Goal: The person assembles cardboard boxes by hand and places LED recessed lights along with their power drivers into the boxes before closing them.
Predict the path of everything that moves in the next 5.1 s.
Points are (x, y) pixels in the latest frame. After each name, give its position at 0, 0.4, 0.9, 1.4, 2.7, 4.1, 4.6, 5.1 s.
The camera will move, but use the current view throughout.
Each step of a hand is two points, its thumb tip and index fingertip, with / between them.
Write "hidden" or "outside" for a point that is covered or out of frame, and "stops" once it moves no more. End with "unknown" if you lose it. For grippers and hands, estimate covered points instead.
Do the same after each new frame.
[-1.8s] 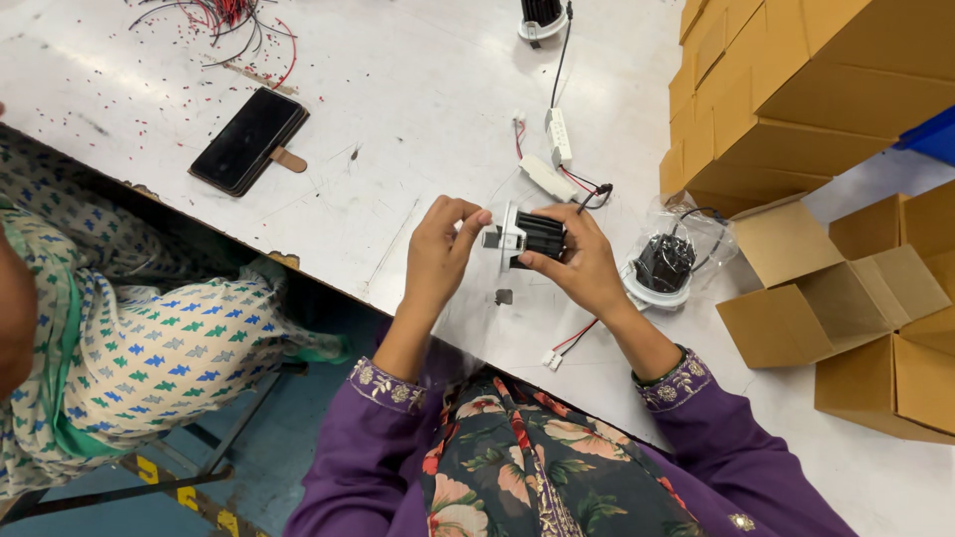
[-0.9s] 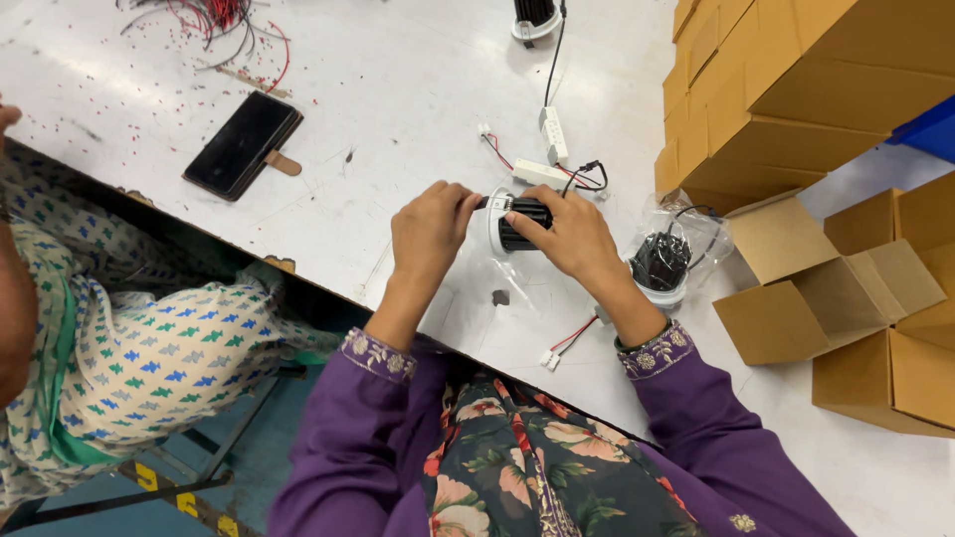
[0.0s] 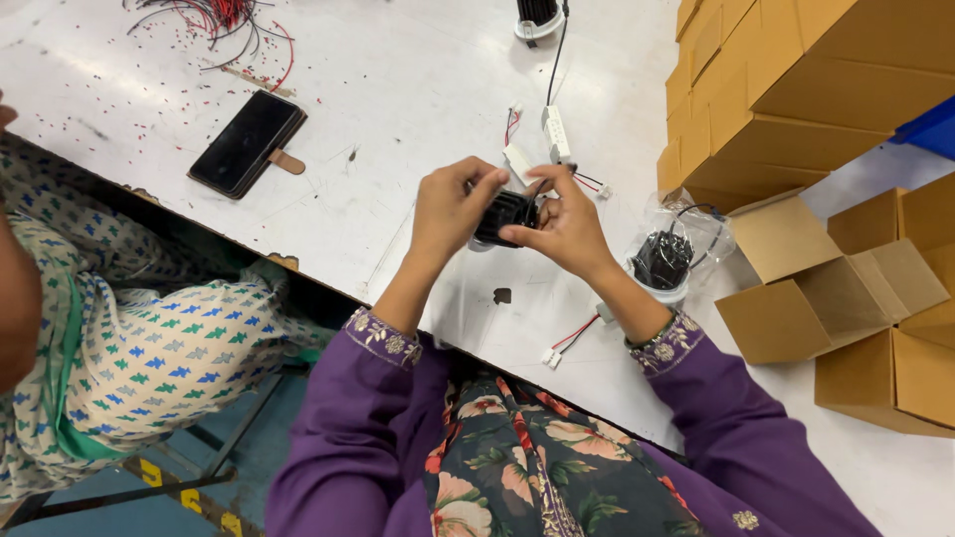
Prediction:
LED recessed light with black heatsink: (507, 218) (522, 218) (524, 213) (527, 225) (545, 236) (515, 242) (514, 257) (503, 244)
white LED power driver: (518, 164) (520, 163) (515, 160) (507, 154) (507, 154) (507, 145) (499, 145) (498, 143)
clear plastic bag: (480, 261) (499, 202) (513, 188) (512, 193) (534, 206) (507, 232) (503, 245) (485, 237)
left hand: (497, 171)/(496, 178) (523, 201)/(515, 204) (521, 248)/(492, 218) (497, 227)/(491, 225) (520, 270)/(509, 249) (497, 287)/(488, 278) (496, 263)/(489, 255) (579, 297)/(577, 286)
right hand: (504, 235)/(529, 174) (507, 237)/(524, 172) (558, 208)/(528, 215) (554, 223)/(537, 230) (575, 234)/(540, 237) (531, 256)/(542, 225) (512, 283)/(527, 236) (510, 261)/(529, 218)

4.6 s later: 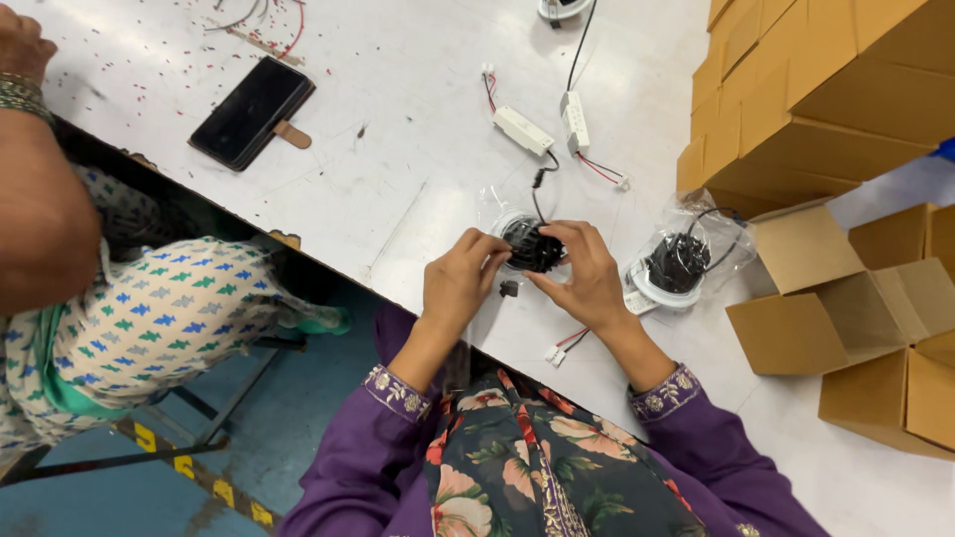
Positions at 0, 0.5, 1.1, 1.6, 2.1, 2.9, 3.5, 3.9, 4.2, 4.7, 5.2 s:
LED recessed light with black heatsink: (530, 246) (518, 232) (532, 218) (550, 231) (564, 246) (538, 244) (599, 242) stops
LED recessed light with black heatsink: (564, 6) (564, 6) (564, 6) (564, 6) (564, 6) (564, 6) (564, 6) (564, 6) (564, 6) outside outside
white LED power driver: (522, 130) (520, 128) (540, 112) (527, 123) (523, 134) (509, 137) (548, 166) stops
white LED power driver: (576, 121) (576, 121) (576, 121) (576, 121) (576, 121) (576, 121) (576, 121) (576, 121) (576, 121) (576, 121) (509, 68)
clear plastic bag: (519, 233) (501, 224) (532, 199) (551, 210) (566, 223) (532, 232) (598, 236) stops
clear plastic bag: hidden hidden hidden hidden (487, 326) (486, 396) (492, 373) (508, 304) (496, 299) (498, 277) (502, 298)
left hand: (512, 250)/(505, 242) (597, 289)/(595, 278) (526, 257)/(504, 242) (508, 257)/(506, 248) (476, 244)/(493, 240) (525, 286)/(522, 262) (496, 264)/(503, 278) (479, 238)/(475, 229) (487, 240)/(485, 234) (485, 247)/(482, 243) (488, 240)/(487, 235)
right hand: (526, 272)/(545, 225) (526, 249)/(548, 207) (560, 244)/(542, 238) (588, 246)/(539, 247) (598, 271)/(553, 261) (577, 246)/(545, 257) (646, 207)/(649, 208) (530, 115)/(536, 95) (557, 1)/outside outside outside

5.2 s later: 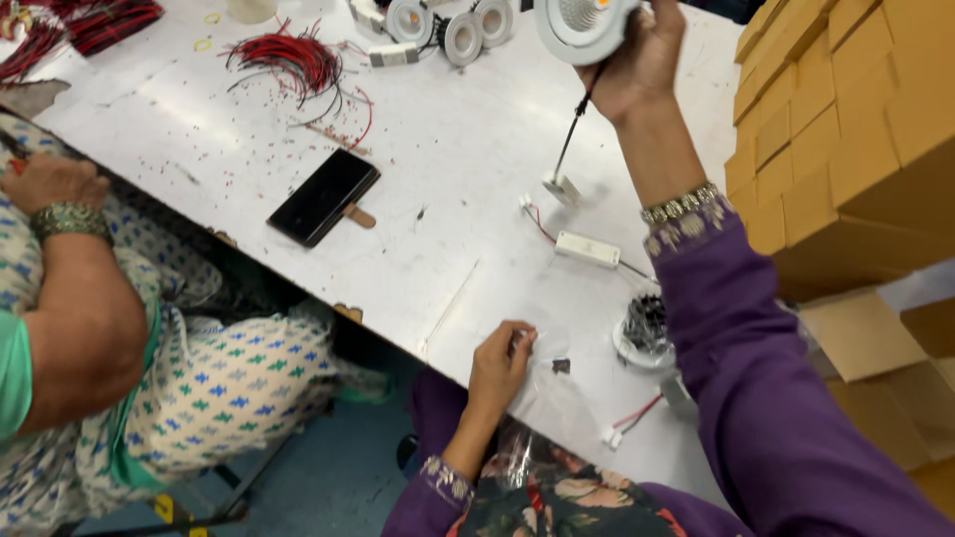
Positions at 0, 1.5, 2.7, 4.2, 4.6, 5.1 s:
LED recessed light with black heatsink: (588, 21) (613, 439) (572, 443) (559, 393) (555, 377) (553, 380)
clear plastic bag: (540, 395) (544, 437) (517, 401) (534, 358) (542, 353) (551, 347)
left hand: (528, 335)/(526, 330) (536, 436)/(544, 413) (501, 361)/(489, 365) (562, 410)/(572, 391) (573, 426)/(590, 413) (535, 389)/(533, 377)
right hand: outside (608, 421)/(590, 402) (609, 406)/(589, 354) (574, 389)/(562, 375) (584, 386)/(575, 377) (576, 389)/(554, 377)

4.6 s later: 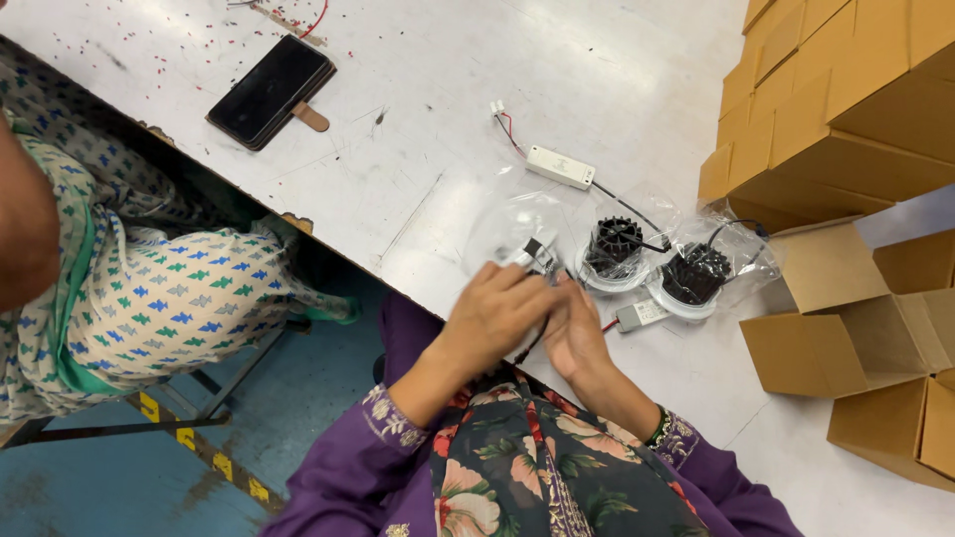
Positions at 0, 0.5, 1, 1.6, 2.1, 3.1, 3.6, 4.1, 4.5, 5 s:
LED recessed light with black heatsink: (534, 270) (531, 269) (563, 265) (556, 259) (559, 258) (560, 245) (573, 211) (573, 211) (573, 211) (535, 216)
white LED power driver: hidden hidden hidden hidden hidden hidden (491, 183) (539, 132) (539, 132) (505, 134)
clear plastic bag: (519, 239) (527, 230) (585, 218) (559, 255) (558, 263) (555, 245) (569, 212) (569, 212) (569, 212) (538, 217)
left hand: (546, 306)/(563, 292) (509, 271)/(507, 259) (514, 280)/(517, 265) (552, 332)/(562, 324) (526, 344)/(531, 333) (447, 351)/(445, 343) (495, 193)/(490, 174) (529, 199)/(504, 152) (572, 276)/(551, 169) (548, 233)/(536, 195)
right hand: (563, 280)/(555, 272) (554, 279)/(533, 270) (577, 281)/(547, 274) (569, 283)/(571, 256) (588, 272)/(522, 269) (578, 248)/(529, 251) (606, 269)/(576, 259) (855, 386)/(928, 377) (755, 374)/(840, 365) (762, 355)/(914, 351)

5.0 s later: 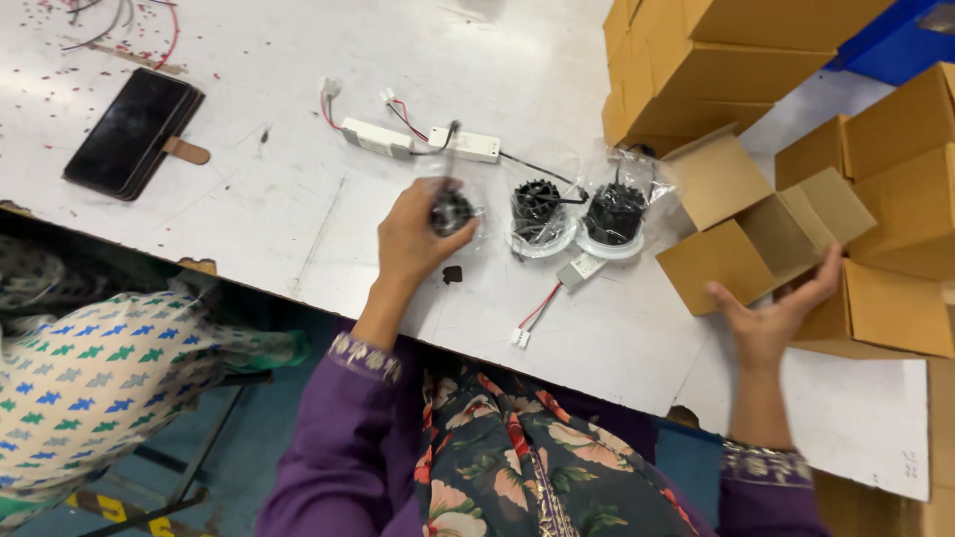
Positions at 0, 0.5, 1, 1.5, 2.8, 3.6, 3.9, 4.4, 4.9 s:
LED recessed light with black heatsink: (448, 210) (399, 219) (195, 209) (388, 220) (397, 247) stops
small brown cardboard box: (766, 243) (821, 244) (419, 242) (413, 219) (404, 222) (406, 223) (407, 228) (410, 236) (411, 240)
white LED power driver: (376, 137) (318, 90) (294, 203) (267, 329) (342, 334) (367, 181) (374, 202) (384, 225) hidden
clear plastic bag: (451, 210) (401, 220) (119, 192) (379, 191) (396, 239) stops
left hand: (470, 223)/(448, 188) (375, 214)/(381, 188) (173, 242)/(191, 170) (414, 214)/(375, 172) (311, 330)/(333, 315) (399, 189)/(390, 140) (375, 222)/(416, 180) (407, 248)/(400, 196) (413, 186)/(414, 164)
right hand: (702, 290)/(834, 251) (708, 297)/(838, 246) (424, 325)/(482, 202) (441, 291)/(466, 221) (456, 278)/(467, 235) (456, 277)/(466, 235) (458, 275)/(469, 235) stops

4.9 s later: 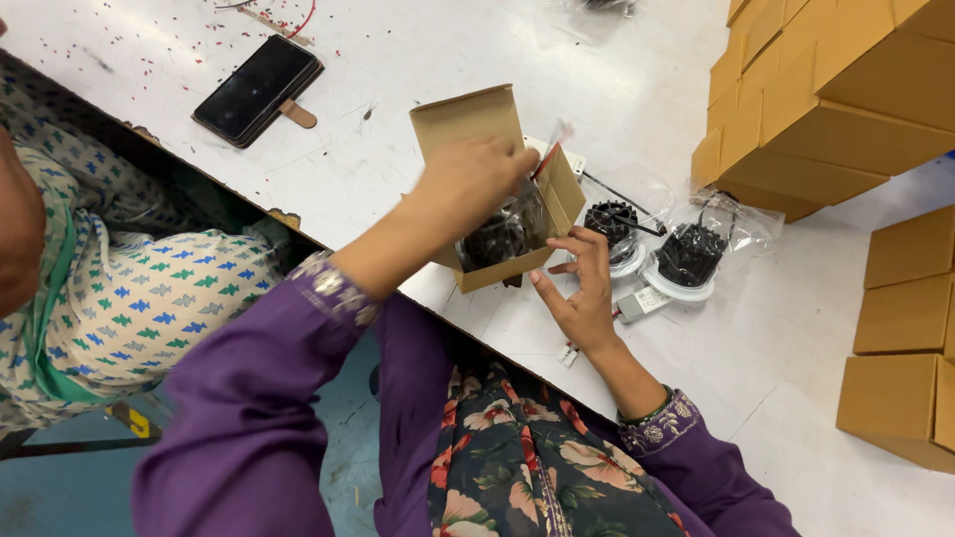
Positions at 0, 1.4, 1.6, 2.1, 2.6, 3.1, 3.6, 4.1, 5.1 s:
small brown cardboard box: (500, 231) (483, 249) (488, 263) (488, 267) (476, 275) (479, 271) (504, 269) (503, 272) (851, 393)
left hand: (506, 184)/(513, 164) (508, 175)/(516, 164) (517, 182)/(525, 175) (504, 227)/(512, 218) (477, 247)/(479, 230) (457, 274)/(432, 235) (459, 333)/(468, 302) (478, 336)/(478, 315) (739, 464)/(766, 356)
right hand: (533, 272)/(551, 239) (562, 225)/(579, 181) (563, 231)/(582, 186) (561, 235)/(574, 191) (513, 302)/(511, 244) (493, 327)/(501, 261) (523, 315)/(558, 275) (531, 320)/(544, 306) (750, 407)/(934, 433)

